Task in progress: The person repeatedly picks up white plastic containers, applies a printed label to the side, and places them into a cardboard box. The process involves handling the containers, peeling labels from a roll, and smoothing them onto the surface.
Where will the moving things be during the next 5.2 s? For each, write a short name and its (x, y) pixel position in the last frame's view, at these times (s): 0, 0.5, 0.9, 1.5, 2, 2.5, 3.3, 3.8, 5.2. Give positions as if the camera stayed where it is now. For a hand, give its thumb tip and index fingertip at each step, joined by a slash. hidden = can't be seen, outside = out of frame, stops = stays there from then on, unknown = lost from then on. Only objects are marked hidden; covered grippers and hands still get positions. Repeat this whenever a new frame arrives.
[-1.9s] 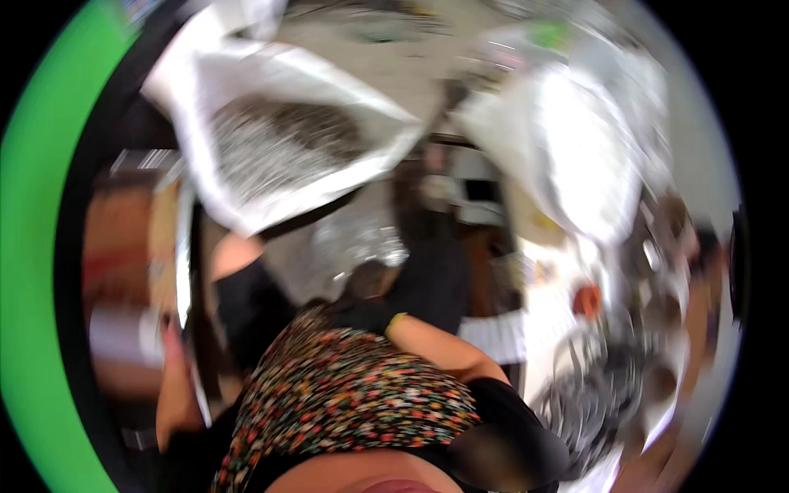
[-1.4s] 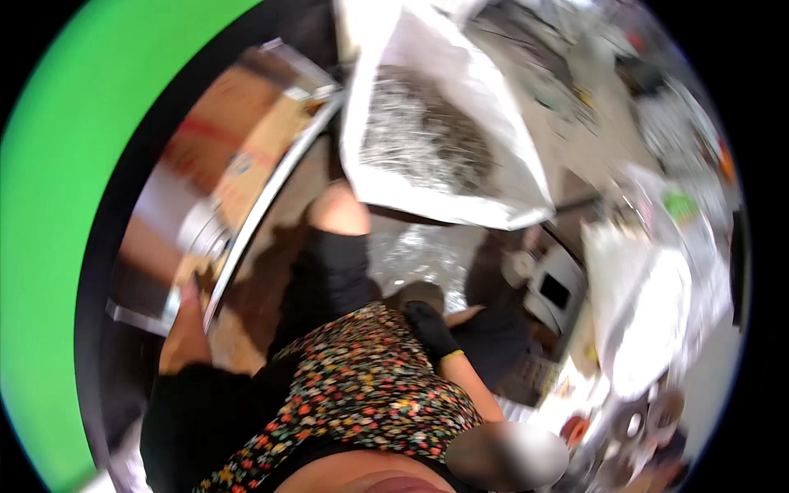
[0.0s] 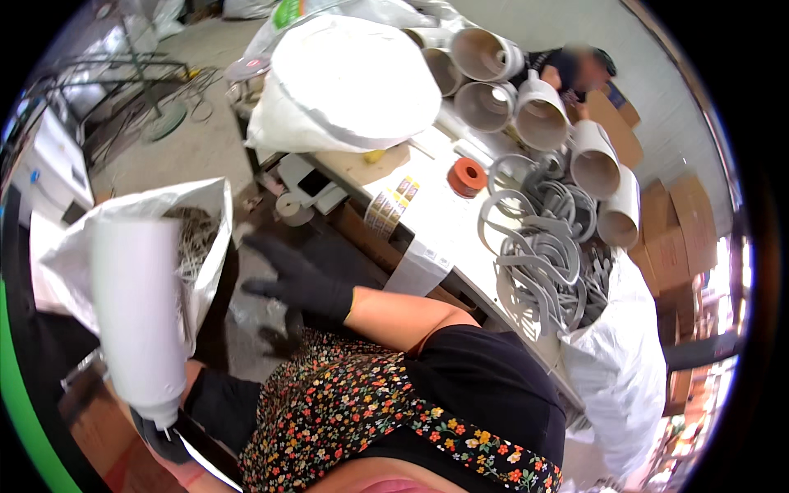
white plastic thermos jug shell: (139, 314) (171, 334) (186, 349) (205, 353) (262, 351) (148, 294) (252, 352) (249, 360) (256, 354)
thin white plastic sprue: (166, 430) (135, 418) (108, 406) (169, 376) (245, 356) hidden hidden hidden hidden
translucent white sealing ring: hidden hidden hidden hidden hidden hidden hidden (251, 310) (299, 353)
left hand: (146, 410)/(138, 389) (119, 422)/(98, 413) (114, 407)/(89, 398) (199, 376)/(153, 355) (275, 364)/(221, 328) (160, 326)/(103, 309) (257, 372)/(214, 339) (259, 371)/(217, 341) (311, 377)/(294, 322)
right hand: (252, 283)/(247, 252) (290, 249)/(271, 236) (290, 326)/(275, 306) (273, 335)/(250, 308) (266, 372)/(257, 366) (261, 280)/(245, 264) (343, 146)/(335, 133) (258, 346)/(248, 335) (327, 360)/(317, 354)

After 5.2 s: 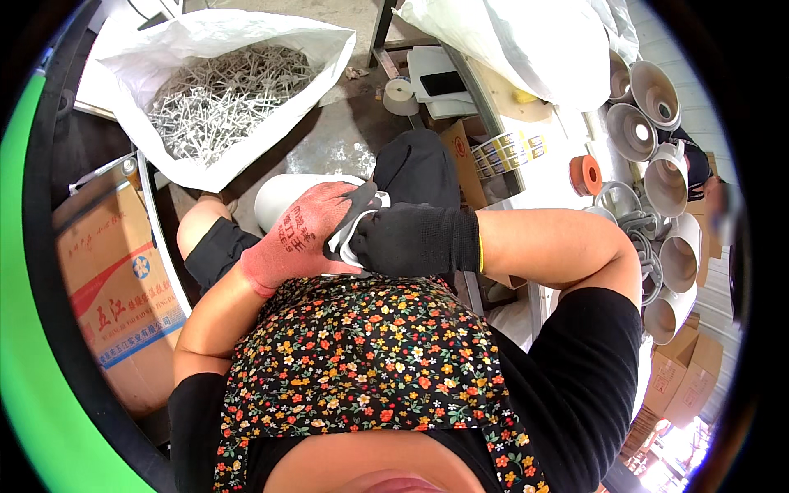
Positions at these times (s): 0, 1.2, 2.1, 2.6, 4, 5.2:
white plastic thermos jug shell: (308, 216) (332, 224) (272, 224) (231, 173) (323, 171) (304, 227)
translucent white sealing ring: (354, 237) (338, 218) hidden hidden hidden hidden
left hand: (360, 270)/(376, 200) (339, 251)/(337, 181) (220, 176)/(234, 172) (145, 86)/(163, 81) (351, 16)/outside (290, 208)/(285, 146)
right hand: (380, 258)/(372, 246) (370, 240)/(356, 227) (415, 238)/(417, 216) (520, 215)/(526, 215) (353, 61)/(352, 19) (335, 154)/(304, 172)

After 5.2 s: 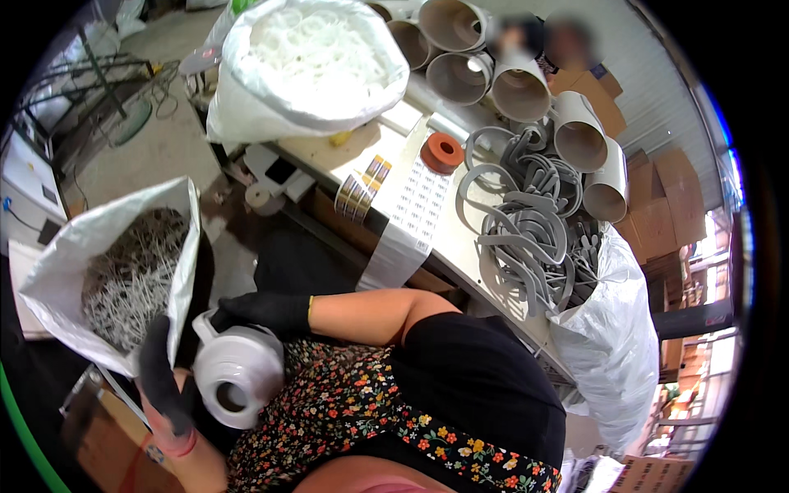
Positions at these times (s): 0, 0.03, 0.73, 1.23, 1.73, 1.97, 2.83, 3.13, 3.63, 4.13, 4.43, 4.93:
white plastic thermos jug shell: (239, 370) (236, 375) (231, 367) (170, 354) (203, 342) (205, 342) (198, 358) (191, 364) (189, 369) (189, 367) (180, 346) (184, 322)
gold and blue printed label: hidden hidden hidden hidden (382, 153) (382, 154) (181, 341) (181, 340) (181, 342) (177, 344) (186, 392) hidden
left hand: (209, 373)/(178, 331) (227, 391)/(192, 339) (234, 421)/(210, 385) (50, 343)/(55, 301) (101, 295)/(103, 276) (98, 299)/(100, 281) (113, 282)/(110, 263) (112, 293)/(100, 267) (163, 359)/(117, 280) (166, 361)/(121, 283) (106, 398)/(53, 318) (108, 368)/(66, 324)
right hand: (223, 302)/(213, 329) (219, 318)/(214, 342) (232, 359)/(222, 348) (376, 167)/(383, 151) (378, 158)/(382, 148) (378, 157)/(383, 152) (192, 333)/(177, 297) (194, 332)/(184, 293) (196, 333)/(183, 294) (185, 333)/(157, 282) (212, 289)/(197, 270) (279, 334)/(262, 317)

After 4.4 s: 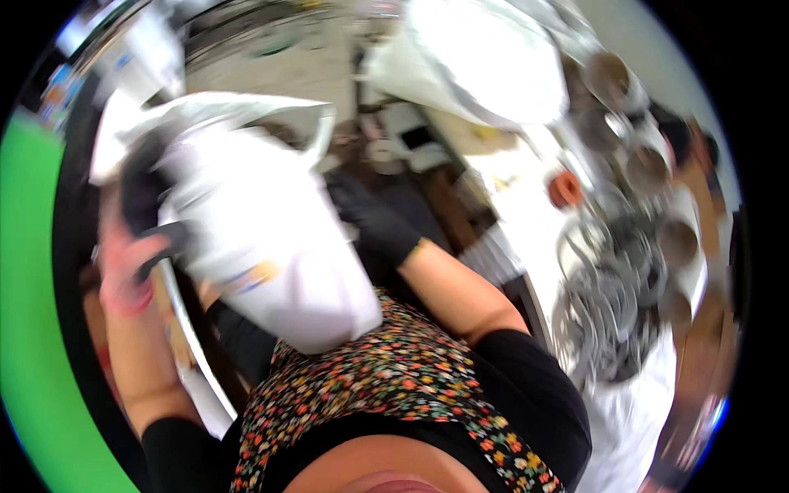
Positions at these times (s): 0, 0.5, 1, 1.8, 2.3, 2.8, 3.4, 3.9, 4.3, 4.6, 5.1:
white plastic thermos jug shell: (271, 234) (289, 216) (260, 252) (271, 305) (299, 286) (276, 312) (160, 377) (226, 349) (231, 327) (226, 267) (521, 92)
grey curved plastic handle: (573, 224) (573, 224) (588, 125) (252, 141) (248, 118) (265, 138) (248, 132) (268, 154) (275, 123) (82, 241) (335, 119)
gold and blue printed label: (251, 279) hidden hidden hidden hidden hidden hidden hidden (291, 235) hidden hidden
left hand: (174, 237)/(158, 145) (184, 220)/(161, 165) (202, 286)/(180, 253) (253, 362)/(229, 324) (313, 380)/(280, 313) (254, 267)/(196, 231) (277, 327)/(207, 257) (262, 246)/(267, 225) (259, 251)/(246, 224) (216, 241)/(223, 221) (259, 238)/(278, 226)
right hand: (323, 202)/(312, 182) (364, 272)/(355, 250) (574, 212)/(576, 198) (286, 199)/(284, 200) (316, 184)/(307, 184) (355, 186)/(331, 177) (341, 157)/(312, 171) (368, 160)/(326, 177) (373, 169)/(319, 186) (305, 195)/(310, 150) (567, 164)/(544, 136)

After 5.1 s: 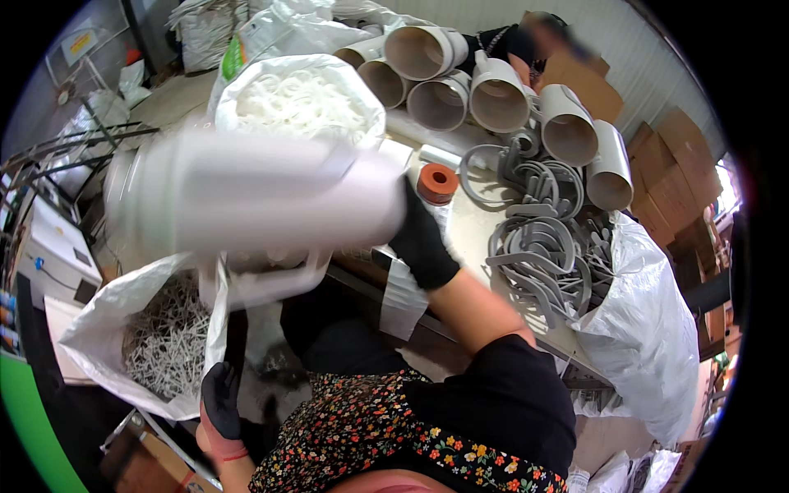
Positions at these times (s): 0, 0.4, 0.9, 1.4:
white plastic thermos jug shell: (265, 203) (548, 64) (475, 70) hidden
left hand: (212, 384)/(221, 367) (220, 373)/(228, 360) (208, 474)/(210, 461) outside
right hand: (402, 181)/(374, 168) (534, 69)/(550, 59) (335, 183)/(335, 198) (311, 388)/(312, 389)

